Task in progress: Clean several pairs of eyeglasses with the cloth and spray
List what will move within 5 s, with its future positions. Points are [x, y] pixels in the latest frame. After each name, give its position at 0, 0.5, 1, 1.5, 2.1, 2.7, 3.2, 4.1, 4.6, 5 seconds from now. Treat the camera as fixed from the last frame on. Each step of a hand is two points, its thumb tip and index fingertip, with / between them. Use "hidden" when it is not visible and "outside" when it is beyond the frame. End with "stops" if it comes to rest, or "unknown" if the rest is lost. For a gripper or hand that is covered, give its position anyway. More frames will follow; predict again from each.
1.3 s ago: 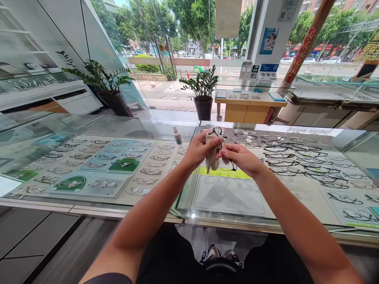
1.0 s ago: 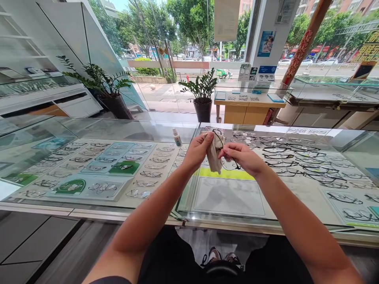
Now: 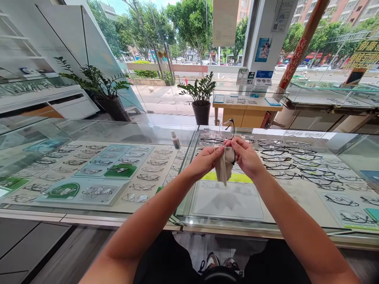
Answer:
left hand: [225, 147]/[228, 159] [225, 146]/[228, 157] [228, 156]/[230, 157] [231, 162]/[230, 157] [228, 151]/[227, 157] [229, 155]/[226, 157] [232, 160]/[229, 152] [231, 155]/[229, 148] [224, 144]/[227, 148] [231, 156]/[231, 153]

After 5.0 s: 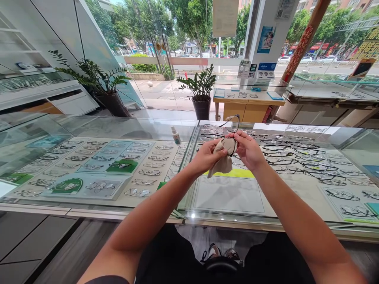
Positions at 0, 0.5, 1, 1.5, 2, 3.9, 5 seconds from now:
beige cleaning cloth: [222, 159] [220, 156] [217, 161] [214, 158] [219, 159] hidden [236, 191]
black-framed eyeglasses: [232, 135] [230, 135] [229, 137] [227, 137] [231, 136] [231, 136] [255, 134]
left hand: [232, 151]/[232, 148] [231, 149]/[228, 147] [226, 138]/[227, 143] [226, 139]/[226, 142] [230, 148]/[229, 148] unknown
right hand: [234, 134]/[234, 137] [230, 137]/[230, 141] [227, 140]/[227, 142] [227, 140]/[226, 140] [231, 137]/[229, 138] [226, 138]/[226, 143] [258, 134]/[257, 141]

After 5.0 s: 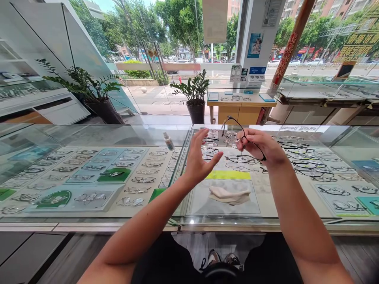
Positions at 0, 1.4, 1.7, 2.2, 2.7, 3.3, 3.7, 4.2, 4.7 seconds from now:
black-framed eyeglasses: [243, 137] [224, 84] stops
left hand: [224, 157]/[216, 134] [212, 95]/[185, 72] [213, 97]/[188, 76] [213, 98]/[192, 72] [212, 97]/[192, 75] [212, 97]/[194, 80] [211, 96]/[197, 79] [212, 98]/[196, 79] [214, 98]/[196, 77]
right hand: [245, 137]/[245, 144] [235, 102]/[246, 74] [234, 101]/[244, 82] [236, 98]/[244, 80] [237, 98]/[247, 83] [241, 95]/[251, 75] [244, 93]/[251, 74] [245, 94]/[249, 77] [244, 97]/[247, 80]

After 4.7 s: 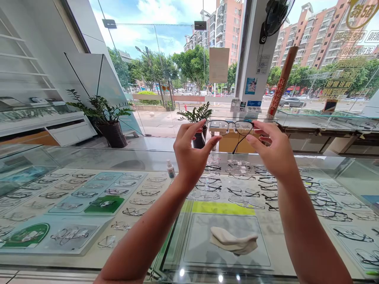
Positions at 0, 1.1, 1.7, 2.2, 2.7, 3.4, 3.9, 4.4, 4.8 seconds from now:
black-framed eyeglasses: [232, 126] [232, 125] [231, 125] [229, 123] [228, 128] [228, 130] [225, 131] stops
left hand: [221, 137]/[207, 121] [221, 137]/[209, 122] [220, 138]/[206, 119] [214, 135]/[199, 118] [217, 138]/[201, 118] [220, 139]/[202, 121] [216, 139]/[198, 121] [216, 138]/[200, 120] [216, 139]/[201, 120]
right hand: [248, 136]/[250, 121] [249, 135]/[253, 120] [246, 135]/[250, 119] [243, 134]/[246, 116] [249, 131]/[247, 121] [253, 128]/[250, 124] stops

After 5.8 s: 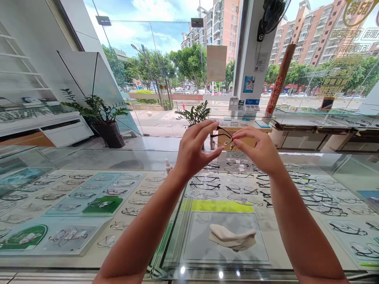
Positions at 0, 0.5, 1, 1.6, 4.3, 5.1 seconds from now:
clear pinkish-framed eyeglasses: hidden hidden hidden hidden [246, 151] [230, 137]
left hand: [223, 147]/[220, 124] [224, 150]/[222, 122] [218, 141]/[213, 125] [227, 144]/[225, 148] [244, 144]/[247, 147] [228, 145]/[224, 140]
right hand: [233, 141]/[232, 141] [231, 144]/[231, 146] [231, 140]/[230, 140] [230, 145]/[226, 147] [244, 142]/[254, 156] [231, 145]/[233, 147]

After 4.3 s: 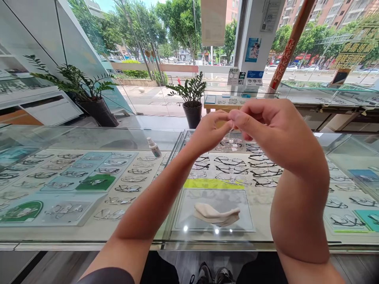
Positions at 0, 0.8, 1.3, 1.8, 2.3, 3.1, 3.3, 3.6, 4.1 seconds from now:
clear pinkish-framed eyeglasses: [232, 129] [208, 109] [203, 109] [203, 113] [204, 111] [198, 109] [190, 104] [199, 108] [187, 102]
left hand: [233, 120]/[236, 125] [204, 119]/[201, 112] [203, 117]/[202, 118] [204, 119]/[204, 123] [204, 116]/[202, 120] [198, 114]/[196, 117] [194, 108]/[192, 114] [201, 115]/[199, 117] [190, 106]/[189, 109]
right hand: [223, 113]/[239, 134] [209, 120]/[213, 122] [205, 118]/[210, 123] [200, 129]/[211, 128] [206, 122]/[215, 127] [248, 92]/[248, 95] [237, 97]/[234, 99] [207, 119]/[199, 111] [215, 114]/[212, 110]

